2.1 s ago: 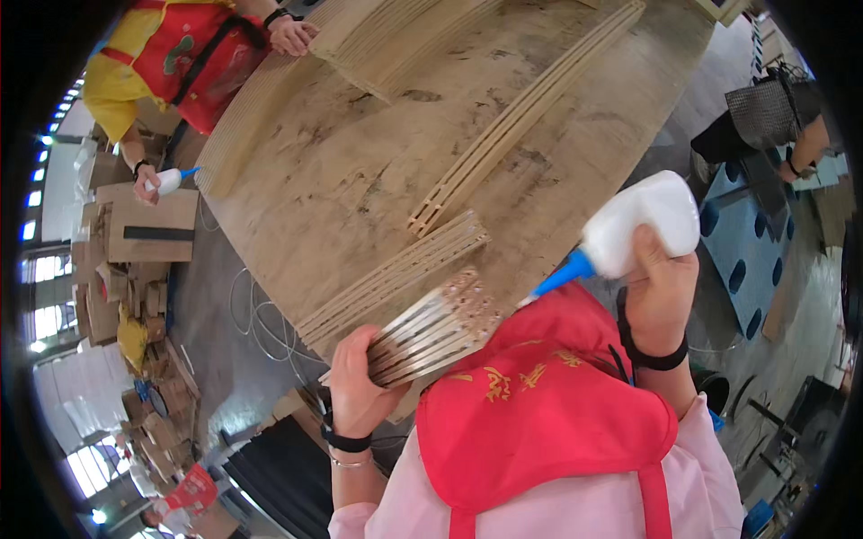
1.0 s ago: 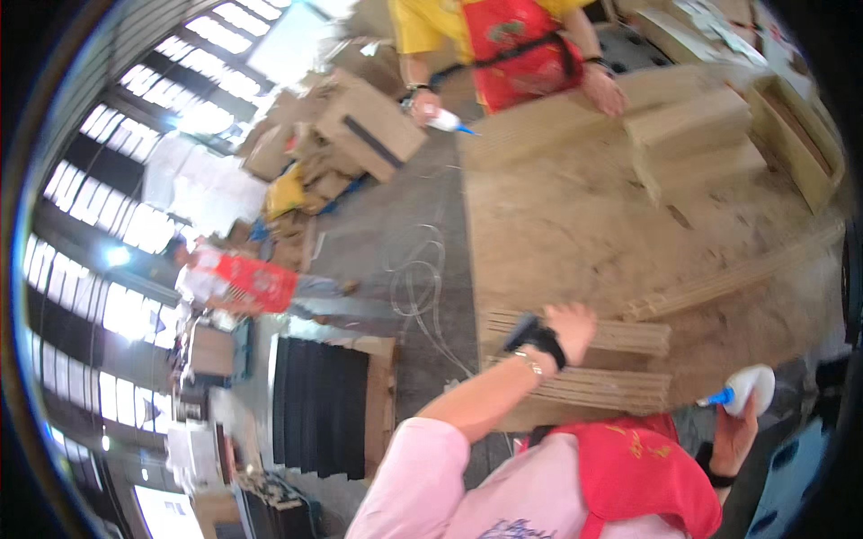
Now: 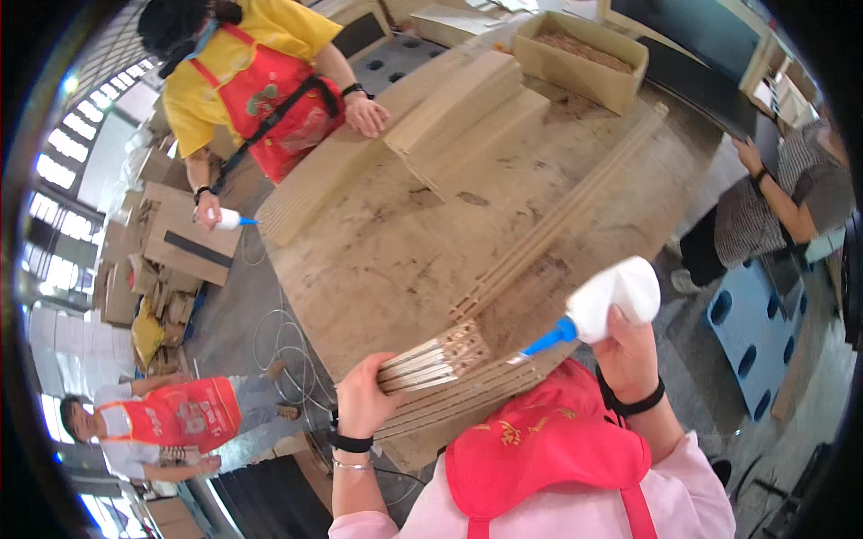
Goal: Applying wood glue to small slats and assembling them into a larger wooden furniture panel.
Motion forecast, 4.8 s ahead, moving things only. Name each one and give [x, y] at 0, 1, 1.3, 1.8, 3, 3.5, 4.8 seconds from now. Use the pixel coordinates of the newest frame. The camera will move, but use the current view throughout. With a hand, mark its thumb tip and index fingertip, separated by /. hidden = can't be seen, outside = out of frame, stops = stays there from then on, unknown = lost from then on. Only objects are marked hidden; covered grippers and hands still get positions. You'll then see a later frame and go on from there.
white glue bottle with blue nozzle: [607, 300] [551, 295] [553, 285] [538, 295] [578, 275] [572, 322] [560, 357]
bundle of short wooden slats: [425, 362] [425, 377] [425, 378] [425, 379] [429, 381] [427, 388] [425, 387]
left hand: [402, 386]/[389, 358] [402, 404]/[391, 367] [402, 404]/[392, 364] [403, 402]/[391, 365] [403, 406]/[394, 370] [403, 413]/[394, 379] [402, 413]/[391, 378]
right hand: [615, 308]/[609, 275] [555, 308]/[559, 270] [544, 302]/[565, 251] [528, 308]/[554, 257] [571, 287]/[580, 251] [548, 342]/[582, 295] [542, 372]/[573, 322]

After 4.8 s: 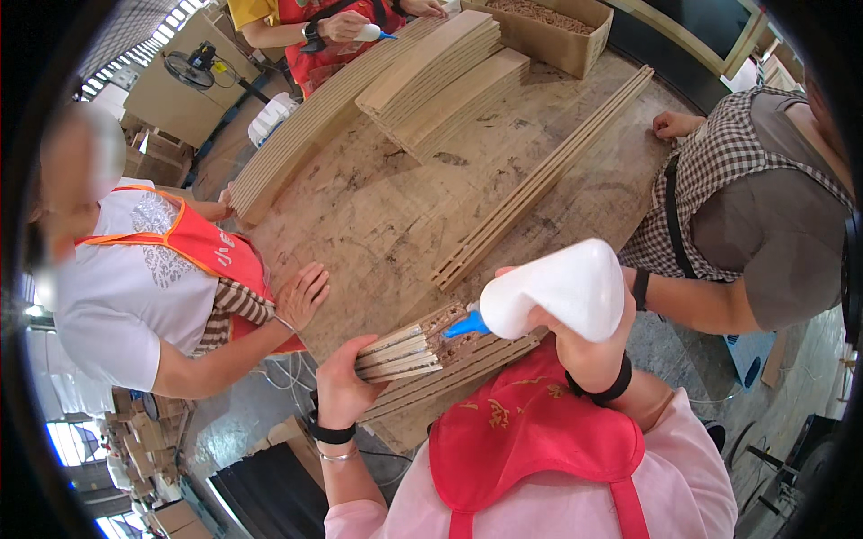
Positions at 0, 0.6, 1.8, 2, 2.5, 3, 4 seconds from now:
white glue bottle with blue nozzle: [550, 292] [576, 266] [563, 283] [571, 274] [554, 281] [552, 277] [542, 276]
right hand: [533, 310]/[561, 256] [568, 276]/[579, 248] [545, 300]/[574, 254] [560, 296]/[582, 243] [539, 304]/[561, 253] [537, 301]/[560, 247] [520, 298]/[547, 245]

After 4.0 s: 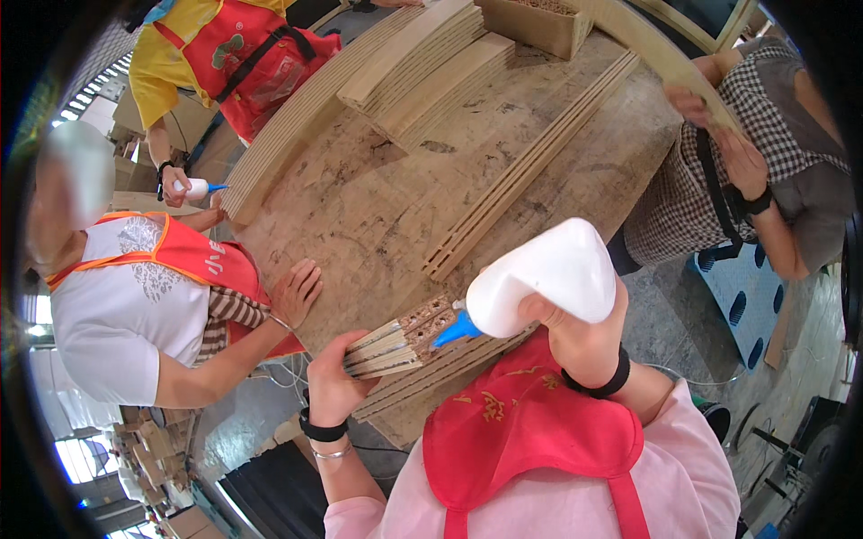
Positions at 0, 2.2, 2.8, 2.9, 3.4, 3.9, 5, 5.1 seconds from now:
white glue bottle with blue nozzle: [539, 280] [557, 257] [561, 254] [576, 237] [596, 247] [581, 252] [424, 193] [411, 194]
bundle of short wooden slats: [399, 341] [397, 335] [407, 330] [410, 328] [431, 331] [439, 315] stops
left hand: [380, 372]/[365, 336] [372, 370]/[358, 334] [378, 366]/[365, 332] [379, 365]/[366, 330] [413, 358]/[402, 328] [433, 373]/[409, 328] [473, 336]/[449, 287] [474, 344]/[442, 294]
right hand: [514, 305]/[544, 244] [536, 277]/[561, 224] [540, 277]/[571, 229] [564, 252]/[579, 209] [601, 241]/[581, 240] [589, 246]/[571, 246] [432, 171]/[426, 188] [413, 175]/[411, 192]

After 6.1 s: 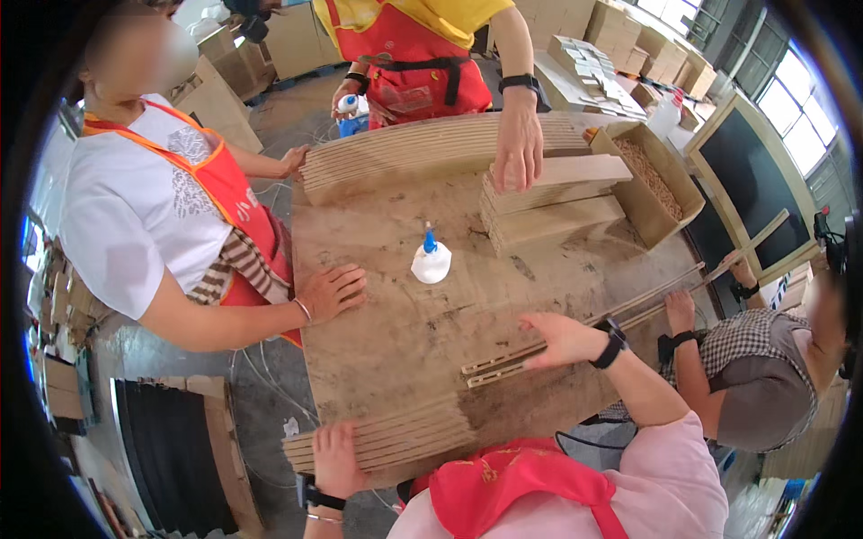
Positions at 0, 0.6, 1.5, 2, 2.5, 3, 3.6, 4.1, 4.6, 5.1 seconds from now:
bundle of short wooden slats: [384, 445] [412, 355] [439, 290] stops
bundle of short wooden slats: [378, 423] [402, 332] [439, 268] stops
single short wooden slat: hidden hidden hidden hidden [447, 337] [516, 342] [543, 315] [451, 281] [356, 302] [364, 310]
left hand: [367, 469]/[352, 424] [392, 383]/[368, 333] [419, 376]/[413, 333] [403, 359]/[410, 327] [409, 348]/[410, 341] [465, 365]/[469, 345] [498, 383]/[494, 332] [459, 407]/[439, 340] [416, 339]/[382, 308] [409, 322]/[384, 306]
right hand: [528, 367]/[522, 319] [529, 374]/[526, 350] [541, 406]/[545, 388] [541, 405]/[544, 391] [536, 410]/[538, 398] [510, 401]/[516, 363] [501, 351]/[503, 334] [462, 372]/[463, 318] [532, 362]/[538, 339] [511, 362]/[517, 341]

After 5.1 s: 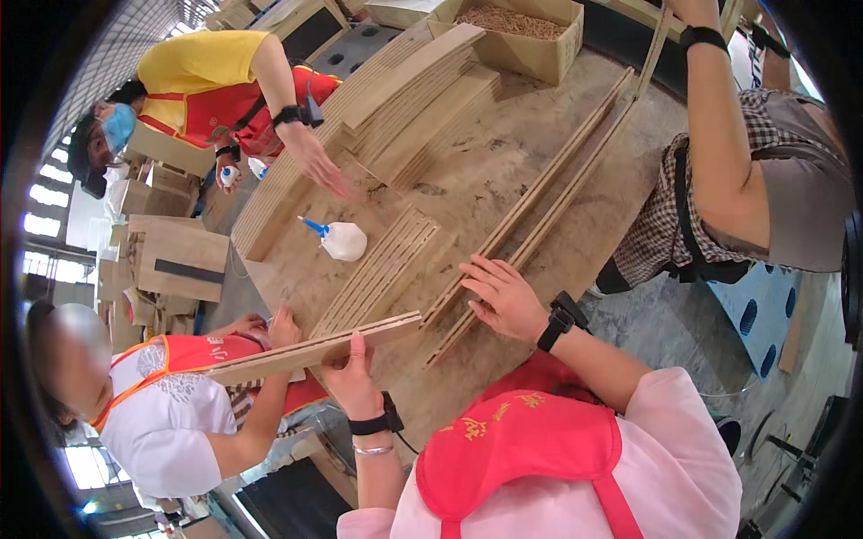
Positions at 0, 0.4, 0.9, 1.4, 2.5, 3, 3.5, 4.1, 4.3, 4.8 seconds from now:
single short wooden slat: [321, 349] [316, 350] [337, 389] [330, 394] [348, 370] [343, 381] [343, 382] [348, 400] [346, 389] [349, 386]
left hand: [355, 336]/[337, 333] [365, 337]/[333, 329] [380, 379]/[346, 378] [393, 372]/[344, 382] [426, 346]/[365, 358] [393, 383]/[365, 365] [388, 385]/[341, 379] [384, 403]/[335, 379] [381, 389]/[322, 378] [380, 389]/[333, 378]
right hand: [476, 304]/[467, 283] [471, 309]/[461, 287] [482, 301]/[474, 279] [478, 304]/[469, 281] [480, 296]/[472, 273] [566, 243]/[542, 231] unknown

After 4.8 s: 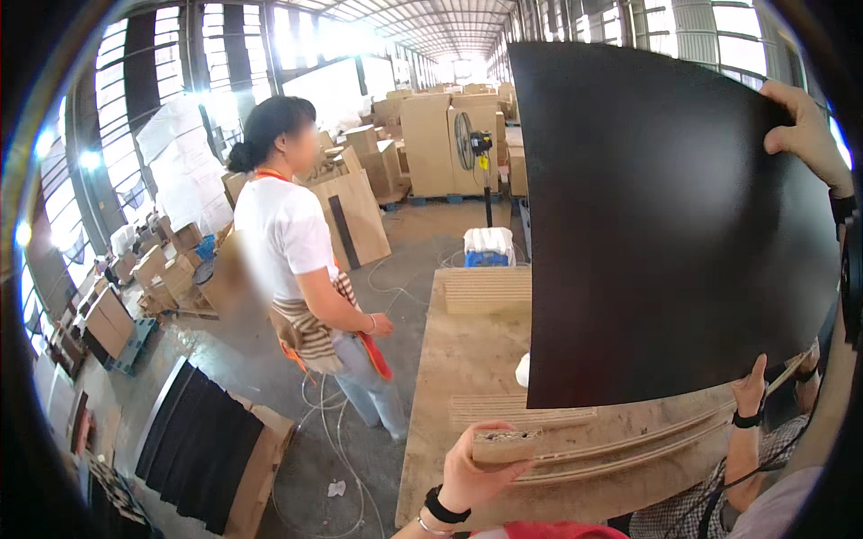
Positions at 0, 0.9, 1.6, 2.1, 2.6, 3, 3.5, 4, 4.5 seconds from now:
single short wooden slat: [504, 446] [478, 448] [482, 439] [468, 439] [465, 438] [437, 436] [430, 440] [458, 433] [456, 433]
large black panel: [674, 229] [606, 287] [624, 258] [608, 261] [578, 266] [607, 255] [582, 263] [678, 314] [679, 309]
left hand: [523, 463]/[500, 433] [517, 464]/[489, 440] [519, 454]/[497, 433] [511, 453]/[486, 428] [505, 459]/[486, 444] [486, 450]/[459, 410] [477, 451]/[459, 418] [501, 456]/[481, 426] [501, 454]/[479, 424]
right hand: [758, 153]/[754, 111] [768, 374]/[762, 363] [765, 378]/[753, 367] unknown

